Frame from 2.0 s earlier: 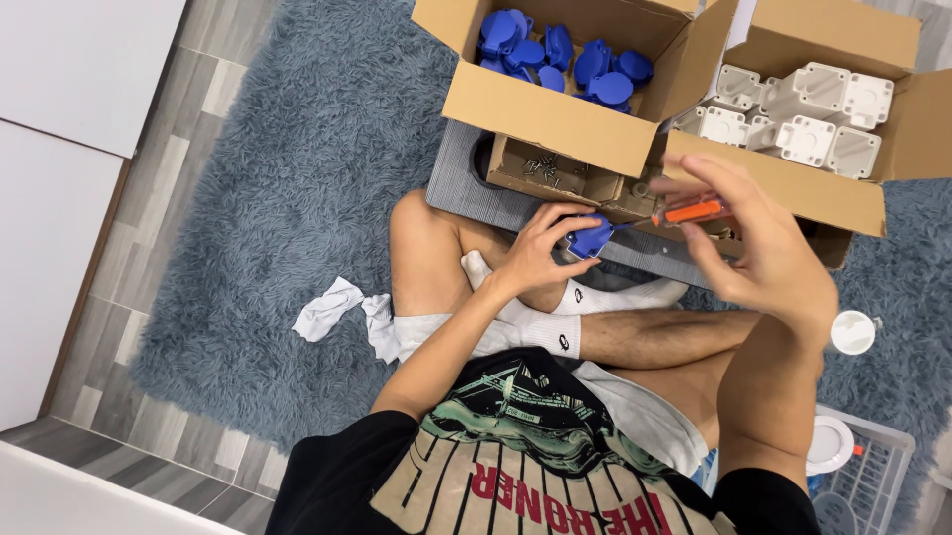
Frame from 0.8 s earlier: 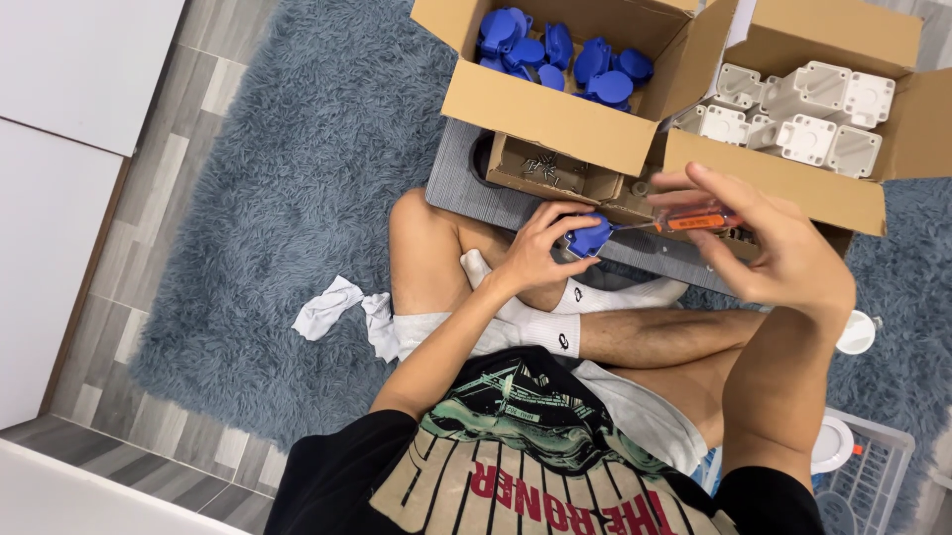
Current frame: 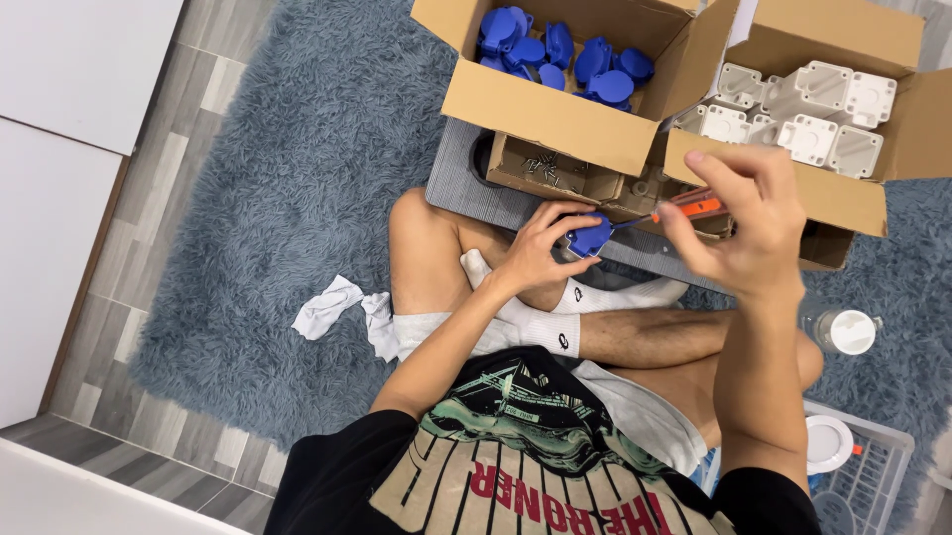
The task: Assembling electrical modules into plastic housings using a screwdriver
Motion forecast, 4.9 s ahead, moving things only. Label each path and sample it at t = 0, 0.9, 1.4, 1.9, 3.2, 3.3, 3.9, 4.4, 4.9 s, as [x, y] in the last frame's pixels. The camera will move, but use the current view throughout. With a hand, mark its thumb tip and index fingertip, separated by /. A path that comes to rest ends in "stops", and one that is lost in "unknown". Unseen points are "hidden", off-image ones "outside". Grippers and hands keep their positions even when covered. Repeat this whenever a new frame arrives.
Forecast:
orange-handled screwdriver: [672, 211] [677, 213] [680, 215] [681, 217] [643, 191] [635, 189] [666, 204] [702, 226] [719, 226]
left hand: [593, 259]/[597, 221] [591, 259]/[597, 220] [592, 260]/[597, 220] [592, 260]/[598, 221] [596, 262]/[595, 217] [598, 263]/[593, 216] [592, 248]/[582, 204] [567, 189]/[574, 168] [561, 173]/[575, 163]
right hand: [669, 199]/[693, 155] [660, 199]/[701, 152] [688, 230]/[705, 162] [681, 213]/[713, 161] [660, 201]/[694, 188] [646, 201]/[679, 185] [692, 219]/[725, 205] [748, 245]/[777, 236] [783, 251]/[808, 241]

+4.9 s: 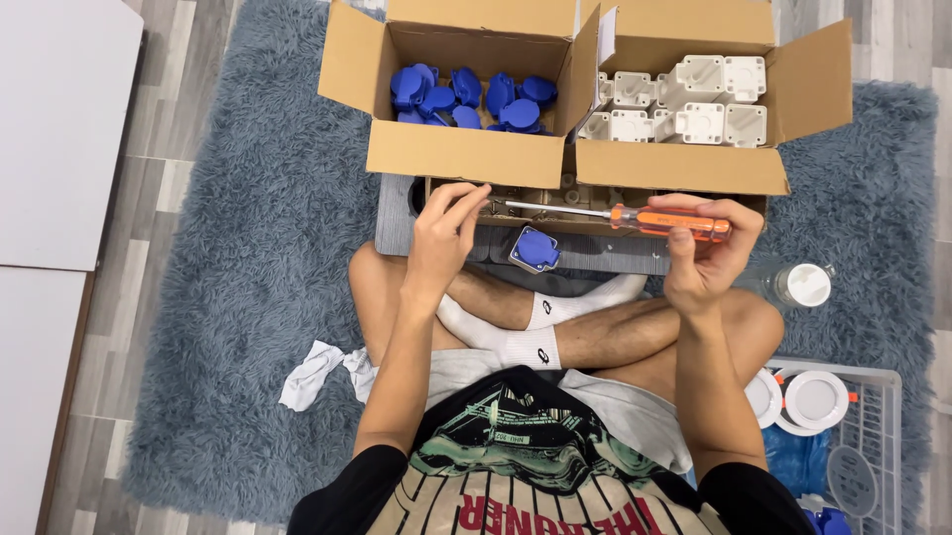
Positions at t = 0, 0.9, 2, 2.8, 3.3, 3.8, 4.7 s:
orange-handled screwdriver: [622, 217] [629, 220] [661, 219] [639, 198] [608, 207] [591, 200] [590, 202]
small metal screw: [492, 199] [499, 209] [517, 240] [561, 224] [554, 232] stops
left hand: [481, 199]/[490, 188] [489, 208]/[502, 196] [524, 253]/[530, 229] [551, 273]/[534, 227] stops
right hand: [679, 228]/[701, 214] [694, 228]/[713, 216] [727, 214]/[783, 173] [663, 193]/[701, 154] [611, 208]/[634, 163] [580, 199]/[597, 152] [573, 202]/[584, 155]

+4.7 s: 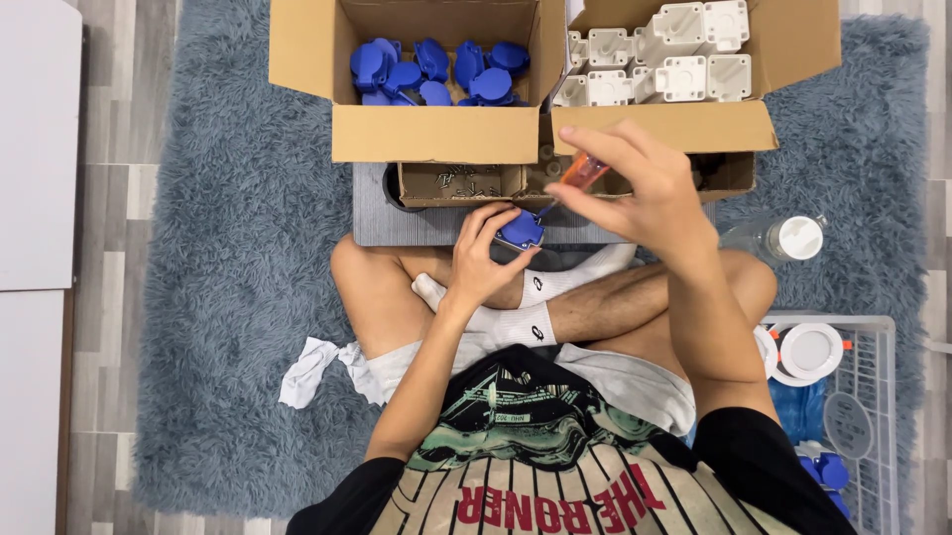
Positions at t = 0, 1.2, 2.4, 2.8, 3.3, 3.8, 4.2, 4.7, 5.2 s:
orange-handled screwdriver: [571, 181] [570, 191] [568, 187] [565, 202] [571, 187] [572, 192] [574, 192] [570, 198] [566, 204]
right hand: [554, 181]/[561, 131] [578, 193]/[544, 129] [550, 189]/[551, 141] [584, 208]/[538, 150] [539, 185]/[551, 134] [569, 201]/[552, 140] [533, 191]/[551, 135] [558, 207]/[543, 161] [579, 204]/[537, 156]

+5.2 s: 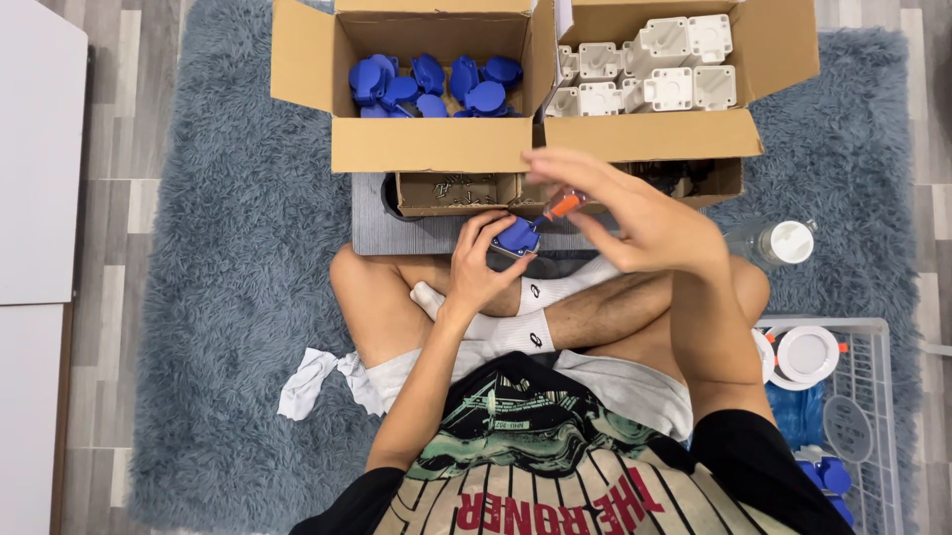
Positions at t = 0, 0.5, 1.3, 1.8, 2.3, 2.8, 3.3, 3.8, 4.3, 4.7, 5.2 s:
orange-handled screwdriver: [558, 208] [566, 201] [569, 201] [564, 200] [564, 203] [561, 189] [561, 201] [565, 199] [561, 198] [600, 213] [589, 309]
right hand: [571, 208]/[529, 162] [536, 193]/[543, 153] [536, 191]/[547, 149] [564, 210]/[547, 169] [565, 216]/[541, 170] [544, 192]/[545, 146] [575, 203]/[541, 153] [530, 202]/[543, 146] [549, 204]/[543, 163] [574, 212]/[611, 162] [589, 310]/[586, 278]

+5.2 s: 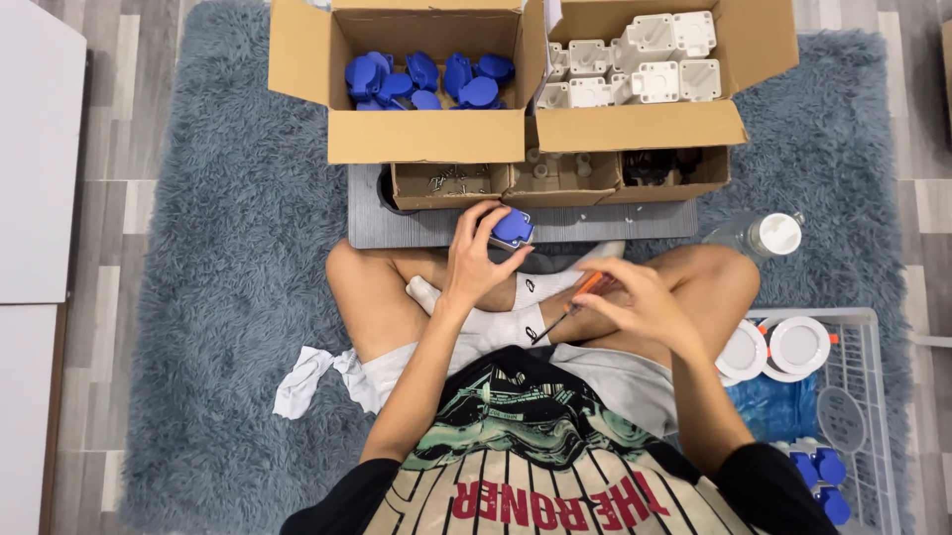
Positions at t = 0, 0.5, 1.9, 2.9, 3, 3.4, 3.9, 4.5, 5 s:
orange-handled screwdriver: [580, 299] [589, 336] hidden hidden hidden hidden hidden [565, 350] [565, 350]
white socket housing with blue cap: [510, 229] [510, 229] [543, 359] [540, 318] [540, 313] [537, 310] stops
left hand: [530, 245]/[509, 207] [532, 244]/[501, 205] [541, 394]/[523, 330] [549, 347]/[541, 299] [545, 338]/[532, 286] [533, 319]/[531, 287] [529, 327]/[521, 278] [529, 319]/[518, 268] [538, 327]/[533, 287]
right hand: [580, 301]/[577, 269] [595, 343]/[594, 329] [558, 373]/[554, 313] [562, 326]/[558, 283] [555, 333]/[557, 280] [541, 339]/[550, 289] [545, 321]/[549, 272] [549, 311]/[547, 274] [569, 291]/[550, 270]

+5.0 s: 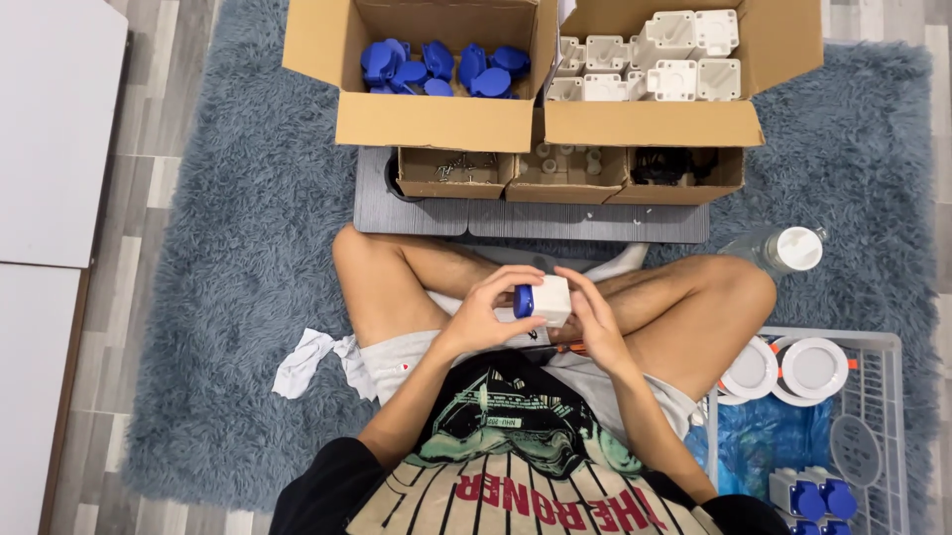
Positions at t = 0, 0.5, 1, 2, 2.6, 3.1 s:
white socket housing with blue cap: [541, 300] [541, 294] [543, 292] [543, 300] [555, 308] [566, 327]
left hand: [543, 322]/[540, 281] [539, 322]/[537, 268] [535, 318]/[534, 269] [541, 320]/[539, 270] [545, 337]/[542, 270] [551, 323]/[562, 302]
right hand: [578, 291]/[561, 269] [547, 314]/[558, 265] [554, 318]/[564, 264] [554, 325]/[561, 280] [552, 343]/[559, 280] [564, 353]/[573, 305]

